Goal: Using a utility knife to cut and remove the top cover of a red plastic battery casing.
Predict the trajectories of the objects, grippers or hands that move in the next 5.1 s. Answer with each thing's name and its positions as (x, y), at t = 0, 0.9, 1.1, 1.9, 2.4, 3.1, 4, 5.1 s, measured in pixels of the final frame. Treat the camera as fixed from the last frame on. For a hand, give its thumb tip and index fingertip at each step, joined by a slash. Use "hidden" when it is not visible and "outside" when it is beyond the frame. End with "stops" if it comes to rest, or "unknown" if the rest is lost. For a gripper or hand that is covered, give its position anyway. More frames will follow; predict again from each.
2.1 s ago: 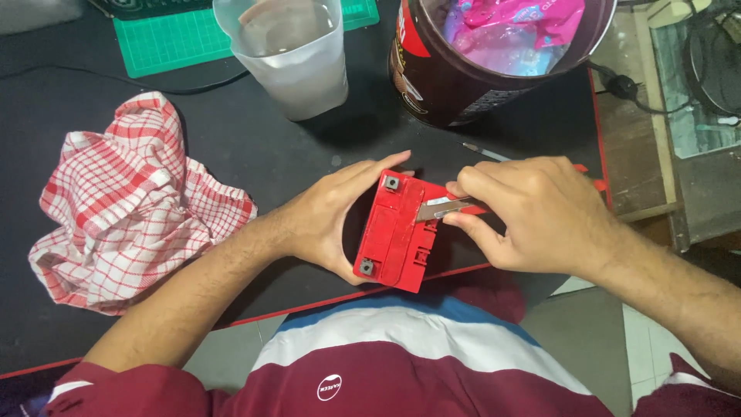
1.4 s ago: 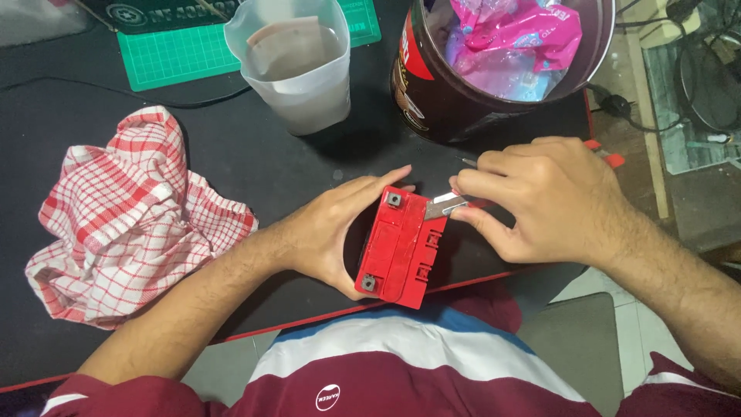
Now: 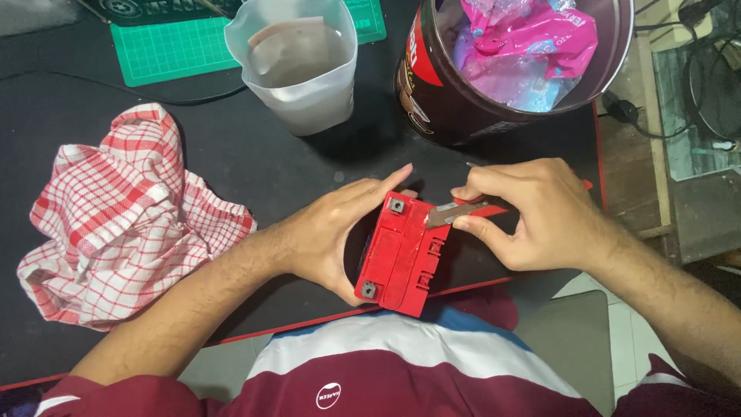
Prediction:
red battery: (402, 254) (406, 252) (388, 241) (379, 234) (379, 234) (379, 235) (386, 237) (386, 238)
red utility knife: (472, 211) (496, 208) (498, 213) (476, 223) (474, 219) (477, 221) (482, 252) (489, 246)
red battery cap strip: (406, 255) (411, 254) (389, 245) (381, 237) (381, 238) (382, 239) (387, 242) (387, 243)
left hand: (380, 305)/(405, 169) (420, 303)/(391, 214) (356, 299)/(392, 185) (344, 282)/(379, 197) (362, 280)/(362, 206) (361, 282)/(363, 207) (376, 280)/(359, 217) (373, 284)/(358, 216)
right hand: (457, 222)/(487, 209) (477, 217)/(492, 198) (480, 226)/(491, 205) (460, 231)/(474, 216) (453, 231)/(470, 216) (461, 233)/(477, 218) (455, 261)/(467, 233) (471, 269)/(467, 236)

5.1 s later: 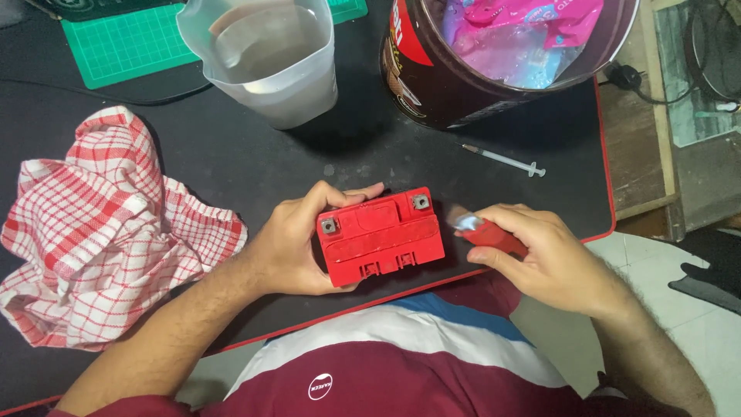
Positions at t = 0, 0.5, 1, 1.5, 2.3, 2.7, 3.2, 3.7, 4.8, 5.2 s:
red battery: (380, 236) (380, 236) (379, 237) (379, 237) (377, 237) (376, 238) (370, 245) stops
red utility knife: (489, 234) (487, 241) (483, 243) (483, 238) (485, 230) (484, 236) (492, 224) (475, 240) (476, 250) (474, 246)
red battery cap strip: (381, 241) (381, 241) (381, 242) (381, 242) (379, 242) (377, 243) (371, 248) stops
left hand: (370, 285)/(349, 214) (372, 283)/(350, 216) (375, 282)/(347, 218) (371, 281)/(349, 217) (372, 285)/(348, 217) (371, 284)/(347, 219) (347, 287)/(355, 214) (345, 279)/(359, 208) (346, 278)/(361, 203) (347, 278)/(362, 202)
right hand: (471, 259)/(465, 225) (467, 252)/(497, 262) (468, 256)/(505, 249) (460, 251)/(498, 256) (463, 244)/(504, 244) (462, 248)/(500, 255) (474, 239)/(516, 236) (464, 253)/(507, 248) (456, 258)/(502, 269) (465, 258)/(507, 251)

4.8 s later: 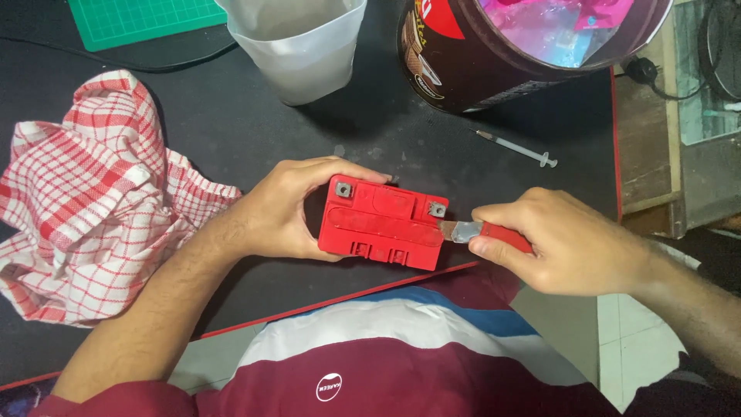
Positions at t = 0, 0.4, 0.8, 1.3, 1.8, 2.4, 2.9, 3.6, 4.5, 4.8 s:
red battery: (383, 222) (384, 222) (383, 221) (385, 221) (387, 222) (373, 204) (368, 204) stops
red utility knife: (491, 235) (488, 231) (490, 237) (491, 244) (493, 239) (475, 225) (457, 228) (459, 223) (447, 216) (449, 214)
red battery cap strip: (383, 226) (384, 226) (383, 226) (385, 226) (387, 225) (380, 201) (374, 203) stops
left hand: (361, 257)/(380, 180) (361, 257)/(381, 179) (359, 255)/(382, 178) (362, 257)/(379, 179) (366, 251)/(362, 184) (340, 223)/(346, 145) (358, 246)/(356, 144) stops
right hand: (470, 242)/(516, 254) (480, 242)/(522, 236) (465, 244)/(515, 255) (473, 251)/(515, 267) (478, 250)/(513, 245) (457, 237)/(482, 222) (443, 240)/(485, 225) (440, 239)/(478, 228) (423, 226)/(479, 236) (425, 224)/(478, 234)

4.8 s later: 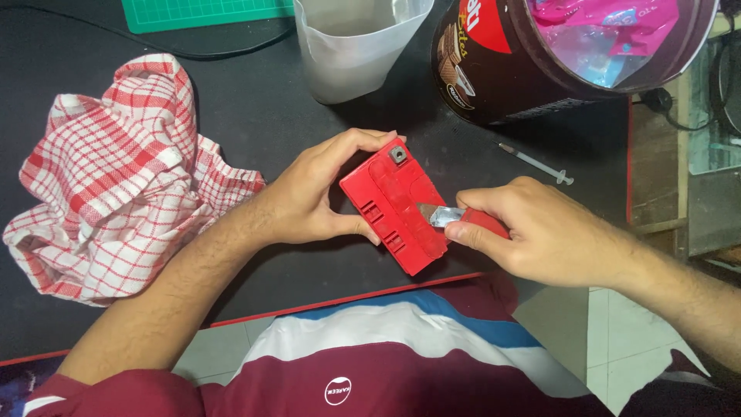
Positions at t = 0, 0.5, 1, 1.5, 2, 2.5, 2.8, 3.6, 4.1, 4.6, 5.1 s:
red utility knife: (471, 220) (471, 221) (470, 222) (468, 200) (461, 206) (455, 194) (452, 195) (445, 186) (439, 175) stops
right hand: (448, 228)/(498, 241) (446, 228)/(500, 243) (445, 233)/(492, 242) (453, 215)/(498, 213) (439, 216)/(480, 230) (440, 210)/(483, 200) (430, 204)/(482, 215) (422, 194)/(470, 212) (415, 180)/(472, 198) (412, 176)/(463, 199) (412, 179)/(469, 193)

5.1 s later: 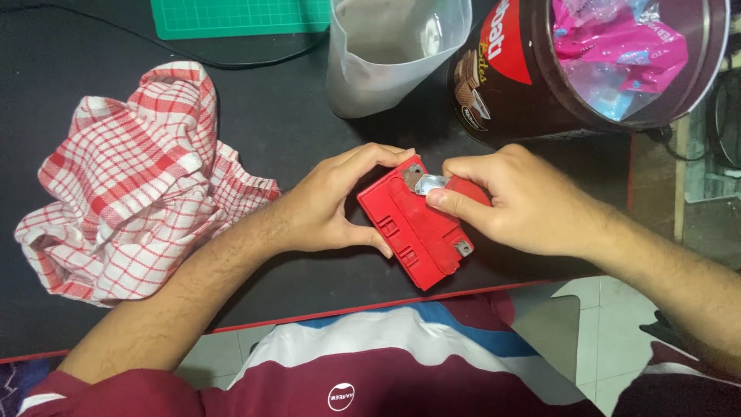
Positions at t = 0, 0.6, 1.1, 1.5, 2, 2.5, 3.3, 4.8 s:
red utility knife: (455, 189) (475, 223) (478, 223) (483, 232) (481, 243) (483, 241) (488, 260) (481, 242)
right hand: (429, 194)/(483, 211) (450, 230)/(496, 245) (450, 233)/(498, 244) (465, 245)/(507, 246) (460, 253)/(503, 256) (457, 248)/(513, 261) (464, 262)/(513, 288) (465, 247)/(499, 268)

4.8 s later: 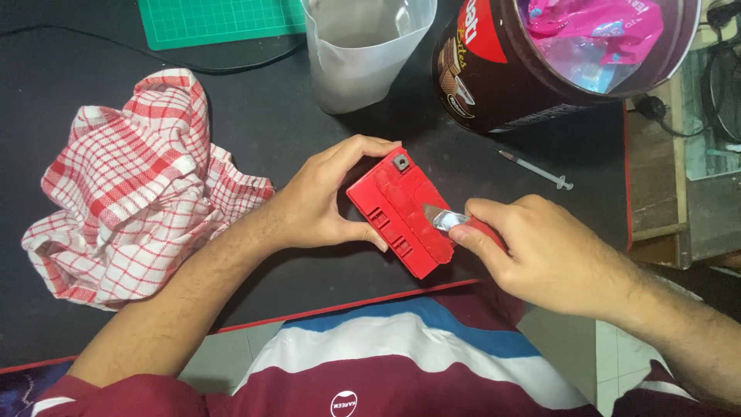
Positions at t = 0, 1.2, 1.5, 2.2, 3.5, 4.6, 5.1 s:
red battery: (403, 212) (400, 211) (400, 211) (399, 210) (422, 242) (422, 242) (407, 211)
red utility knife: (471, 227) (452, 200) (449, 199) (436, 176) (496, 179) (525, 229) (547, 198)
red battery cap strip: (415, 215) (410, 213) (408, 215) (401, 214) (440, 254) (454, 217) (480, 200)
left hand: (387, 252)/(395, 153) (386, 251)/(391, 156) (386, 252)/(392, 155) (380, 252)/(389, 150) (430, 200)/(419, 211) (424, 181)/(424, 165) (392, 241)/(410, 143)
right hand: (455, 232)/(491, 252) (440, 210)/(474, 210) (433, 199)/(465, 232) (417, 178)/(466, 206) (484, 185)/(488, 176) (461, 233)/(481, 224) (513, 206)/(515, 210)

